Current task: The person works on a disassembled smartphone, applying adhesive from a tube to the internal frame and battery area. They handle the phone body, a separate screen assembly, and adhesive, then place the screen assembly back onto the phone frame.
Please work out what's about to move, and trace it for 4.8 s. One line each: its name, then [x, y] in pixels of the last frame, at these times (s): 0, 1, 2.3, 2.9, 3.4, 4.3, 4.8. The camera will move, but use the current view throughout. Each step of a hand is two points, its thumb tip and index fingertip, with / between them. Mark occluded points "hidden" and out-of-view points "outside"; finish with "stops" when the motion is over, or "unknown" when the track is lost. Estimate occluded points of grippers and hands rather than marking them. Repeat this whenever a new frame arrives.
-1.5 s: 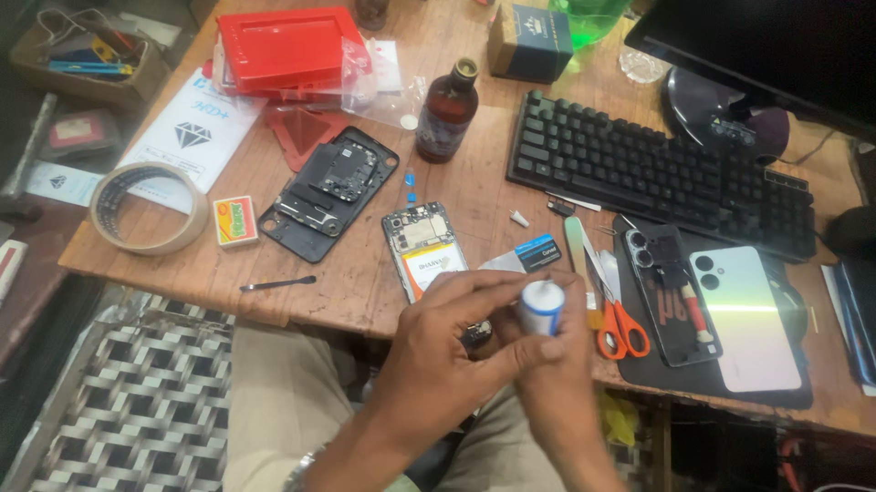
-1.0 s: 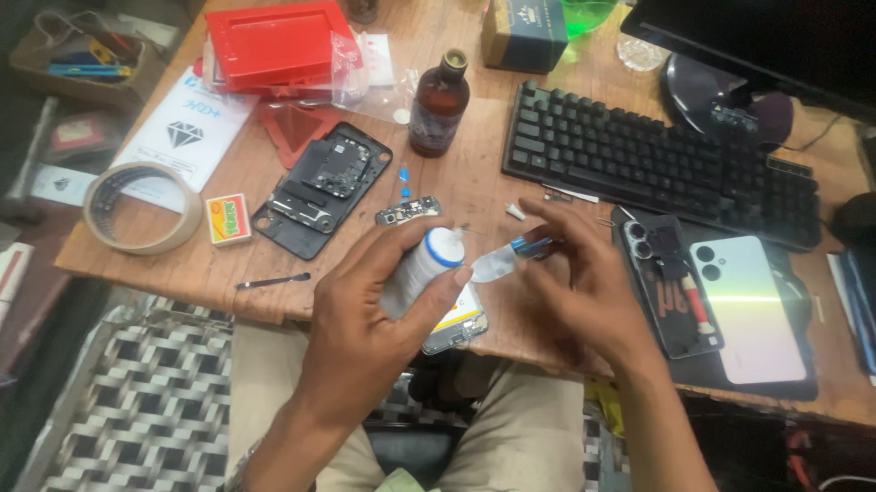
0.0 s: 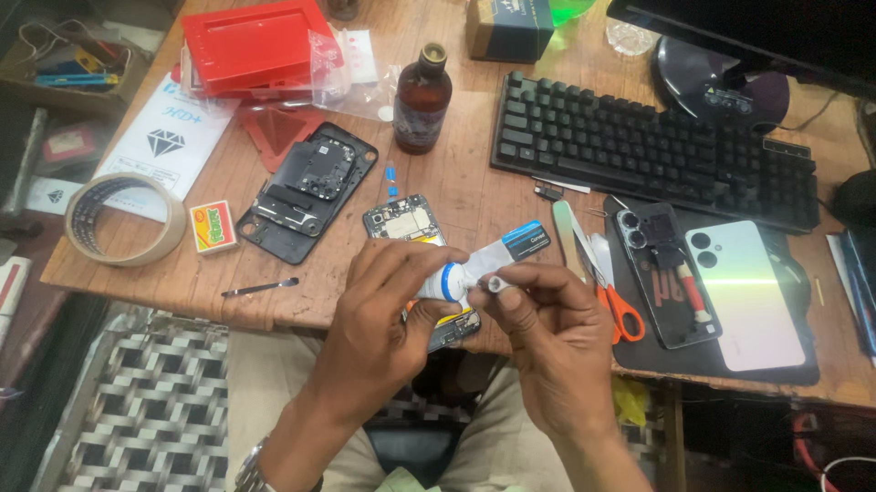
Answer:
white adhesive tube with blue band: [430, 280] [419, 257] [415, 252] [427, 249] [431, 237] [417, 215] [494, 198]
small white tube cap: [494, 284] [483, 266] [471, 266] [482, 263] [492, 258] hidden hidden
left hand: [440, 307]/[457, 256] [436, 283]/[454, 236] [434, 281]/[463, 234] [451, 274]/[479, 226] [449, 270]/[490, 222] [457, 249]/[484, 220] [384, 231]/[373, 193]
right hand: [509, 300]/[506, 275] [499, 274]/[493, 258] [486, 281]/[484, 261] [487, 260]/[493, 268] [495, 263]/[502, 255] [500, 241]/[494, 270] [546, 223]/[548, 255]

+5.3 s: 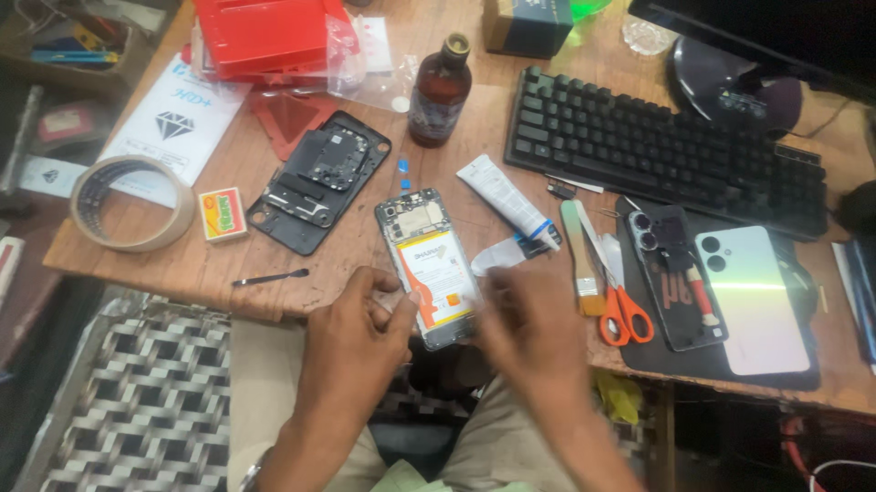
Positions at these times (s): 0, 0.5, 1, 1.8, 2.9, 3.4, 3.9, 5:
open phone body with exposed battery: [428, 268] [427, 269] [440, 266] [460, 229] [446, 245] [441, 242] [440, 246] [495, 281]
black phone mid-frame with camera rings: [677, 277] [677, 277] [677, 277] [670, 265] [435, 229] [428, 231] [428, 237] [502, 266]
left hand: [415, 304]/[397, 289] [414, 306]/[394, 288] [432, 257]/[405, 220] [455, 226]/[439, 181] [374, 206]/[425, 177] [388, 204]/[424, 182] [390, 204]/[422, 181] [451, 216]/[464, 201]
right hand: [474, 304]/[499, 272] [432, 356]/[469, 287] [435, 358]/[489, 287] [654, 300]/[724, 269] [443, 276]/[489, 217] [431, 285]/[481, 224] [430, 308]/[480, 220] [557, 341]/[506, 302]

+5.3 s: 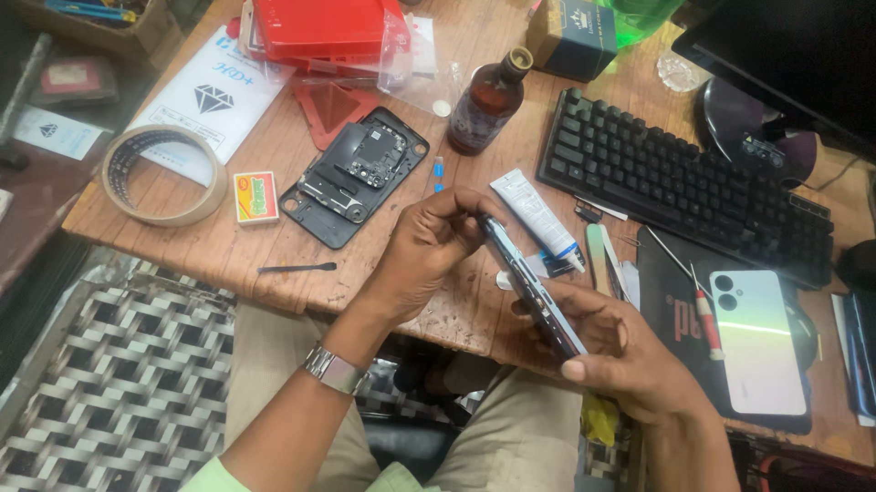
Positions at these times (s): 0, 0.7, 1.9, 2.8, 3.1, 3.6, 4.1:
open phone body with exposed battery: [528, 294] [482, 283] [460, 299] [443, 265] [448, 261] [453, 257] [454, 255]
black phone mid-frame with camera rings: [539, 290] [521, 262] [539, 288] [601, 290] [620, 297] [635, 305] [676, 314]
left hand: [490, 225]/[499, 217] [407, 220]/[469, 186] [484, 259]/[467, 200] [453, 208]/[449, 185] [467, 211]/[461, 194] [479, 201]/[465, 194] [479, 235]/[444, 186]
right hand: [576, 369]/[529, 299] [534, 338]/[532, 274] [598, 314]/[554, 293] [645, 320]/[617, 302] [664, 332]/[640, 306] [680, 342]/[658, 312] [722, 359]/[700, 323]

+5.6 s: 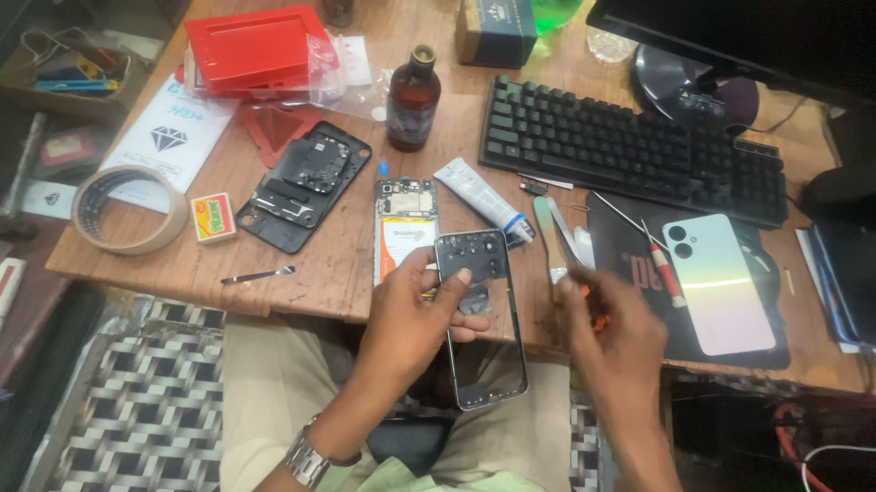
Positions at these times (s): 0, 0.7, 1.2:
black phone mid-frame with camera rings: [480, 318] [492, 310] [494, 301]
brush with pale green handle: [553, 250] [536, 233] [602, 256]
left hand: [464, 272]/[456, 252] [484, 269]/[481, 255] [486, 262]/[483, 255]
right hand: [569, 292]/[580, 278] [537, 252]/[555, 243] [588, 254]/[593, 244]

